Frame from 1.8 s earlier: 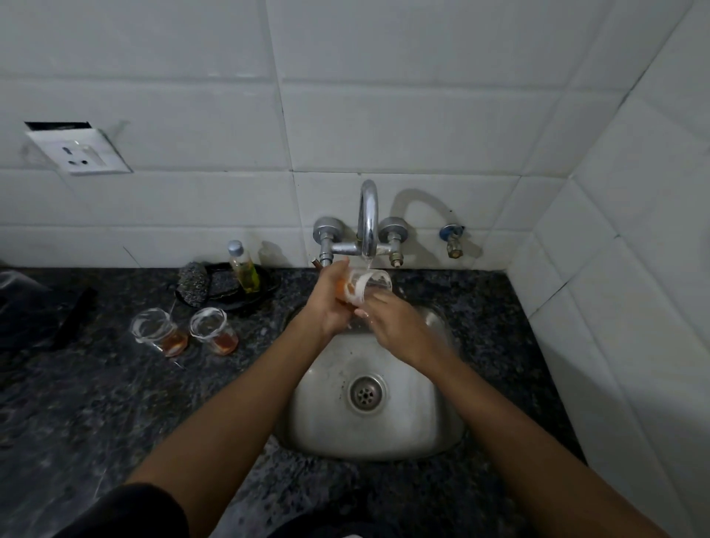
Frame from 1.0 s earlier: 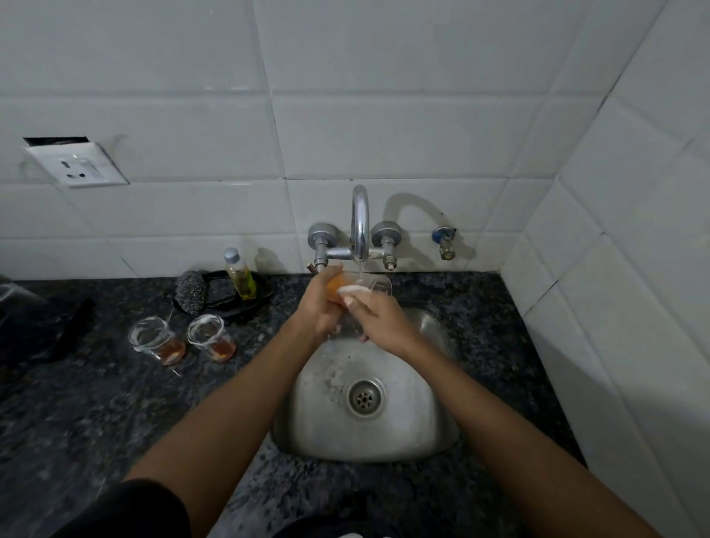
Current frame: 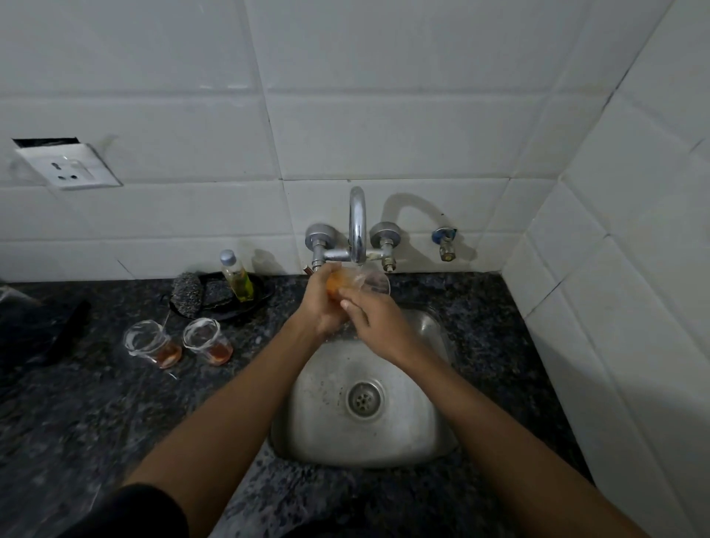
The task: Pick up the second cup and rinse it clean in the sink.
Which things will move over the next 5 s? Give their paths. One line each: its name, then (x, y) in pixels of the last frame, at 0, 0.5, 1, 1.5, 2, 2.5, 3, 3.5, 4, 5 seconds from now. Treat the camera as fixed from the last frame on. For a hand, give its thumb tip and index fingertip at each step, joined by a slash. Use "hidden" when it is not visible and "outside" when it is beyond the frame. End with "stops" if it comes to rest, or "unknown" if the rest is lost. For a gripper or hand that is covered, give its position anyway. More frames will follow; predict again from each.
clear drinking glass: (357, 283) (353, 282) (355, 282) (353, 286) (356, 290) (351, 286) (359, 289) (349, 297) (341, 283) (350, 297)
left hand: (343, 265)/(364, 275) (338, 263)/(352, 273) (338, 259)/(365, 273) (338, 265)/(359, 280) (341, 271)/(364, 285) (337, 264)/(361, 277) (344, 268)/(355, 278) (347, 275)/(338, 269) (348, 263)/(327, 250) (347, 260)/(348, 271)
right hand: (344, 300)/(338, 289) (345, 294)/(337, 291) (342, 296)/(336, 294) (342, 304)/(340, 304) (343, 292)/(336, 294) (346, 308)/(333, 298) (344, 300)/(334, 285) (379, 307)/(371, 307) (366, 316)/(364, 286) (358, 284)/(355, 268)

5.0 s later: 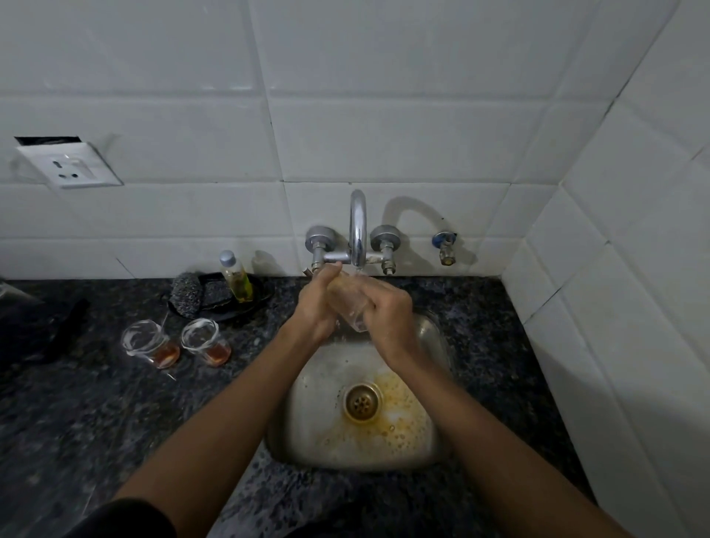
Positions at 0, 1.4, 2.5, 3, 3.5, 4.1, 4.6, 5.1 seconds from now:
clear drinking glass: (349, 300) (353, 294) (351, 302) (351, 299) (345, 301) (367, 299) (380, 299) (372, 305)
left hand: (347, 263)/(348, 273) (342, 259)/(359, 269) (352, 266)/(359, 276) (340, 274)/(345, 274) (349, 268)/(340, 261) (358, 306)/(360, 269) (356, 301)/(358, 273) (364, 306)/(367, 276)
right hand: (358, 287)/(355, 271) (366, 290)/(362, 269) (353, 301)/(351, 276) (356, 295)/(359, 291) (362, 345)/(349, 323) (359, 327)/(374, 299) (365, 319)/(386, 292) (367, 326)/(372, 286)

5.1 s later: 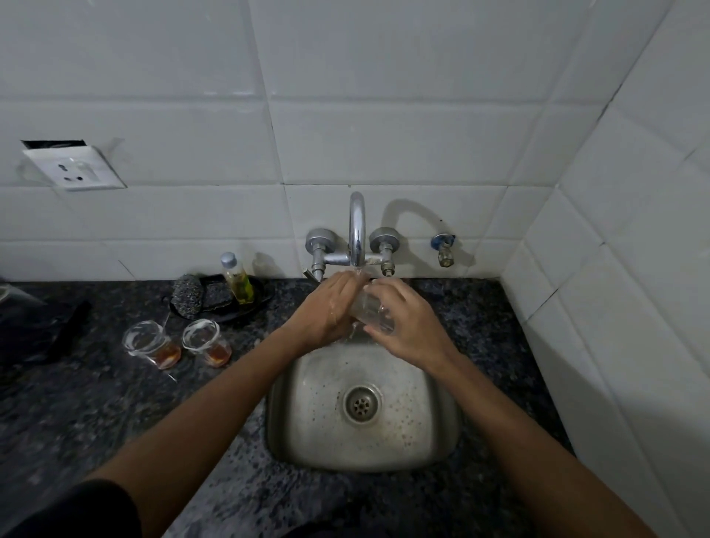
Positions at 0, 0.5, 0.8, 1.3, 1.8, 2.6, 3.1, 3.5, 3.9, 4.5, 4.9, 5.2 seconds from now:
clear drinking glass: (372, 305) (381, 302) (375, 310) (375, 297) (375, 308) (370, 306) (354, 307) (353, 304) (347, 308) (354, 312) stops
left hand: (364, 306)/(366, 276) (358, 297)/(365, 271) (363, 302)/(369, 277) (361, 303)/(362, 277) (367, 308)/(371, 278) (362, 311)/(362, 282) (343, 279)/(364, 302) (337, 305)/(359, 304) (351, 299)/(365, 302) stops
right hand: (366, 326)/(371, 286) (361, 323)/(375, 281) (366, 330)/(369, 285) (362, 312)/(377, 285) (371, 329)/(373, 284) (365, 324)/(365, 285) (389, 319)/(352, 311) (368, 322)/(357, 296) (362, 317)/(356, 319) (375, 311)/(368, 316) (377, 313)/(371, 320) (372, 320)/(370, 322)

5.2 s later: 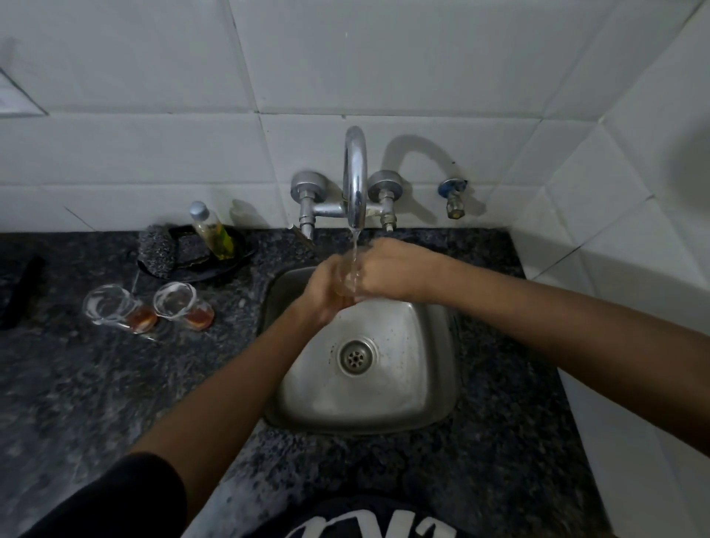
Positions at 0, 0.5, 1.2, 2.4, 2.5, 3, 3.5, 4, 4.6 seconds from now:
left hand: (346, 258)/(367, 262) (349, 258)/(367, 264) (347, 259)/(363, 262) (332, 262)/(362, 260) (340, 258)/(369, 261) (342, 254)/(366, 260) (328, 253)/(359, 259) (323, 248)/(335, 255) (312, 228)/(300, 226)
right hand: (371, 284)/(369, 287) (371, 287)/(366, 283) (375, 284)/(363, 284) (365, 292)/(360, 277) (378, 280)/(362, 281) (366, 293)/(349, 276) (331, 278)/(336, 275) (335, 296)/(355, 278) (336, 308)/(353, 269)

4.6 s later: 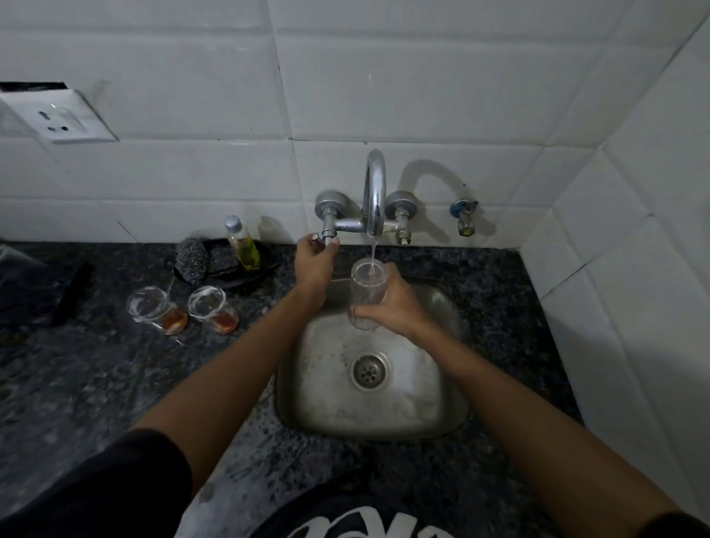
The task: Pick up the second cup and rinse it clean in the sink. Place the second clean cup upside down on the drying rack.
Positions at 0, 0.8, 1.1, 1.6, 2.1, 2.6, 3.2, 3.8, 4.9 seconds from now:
clear drinking glass: (367, 293) (376, 281) (378, 280) (383, 281) (382, 286) (358, 294) (77, 285) outside outside
left hand: (333, 240)/(322, 239) (331, 243)/(330, 237) (332, 262)/(317, 240) (333, 281)/(319, 257) (336, 294)/(320, 267) (302, 303)/(289, 281) (67, 355)/(50, 346) (8, 358)/outside (8, 357)/outside
right hand: (353, 312)/(369, 277) (357, 299)/(376, 262) (357, 296)/(379, 260) (357, 295)/(386, 256) (356, 299)/(390, 260) (335, 310)/(359, 275) (48, 309)/(77, 266) outside outside

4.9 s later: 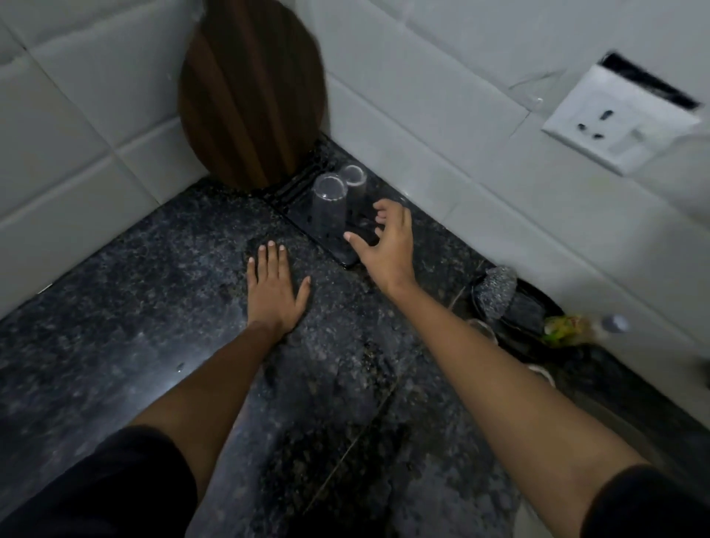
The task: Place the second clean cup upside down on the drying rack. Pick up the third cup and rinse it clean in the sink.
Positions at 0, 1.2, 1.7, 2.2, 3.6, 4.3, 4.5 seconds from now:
clear drinking glass: (539, 377) (532, 387) outside outside outside outside outside
left hand: (305, 276)/(277, 250) (450, 405)/(426, 358) (619, 486)/(593, 437) outside/(704, 425) outside outside outside
right hand: (347, 234)/(374, 207) (513, 401)/(550, 374) outside outside outside outside outside

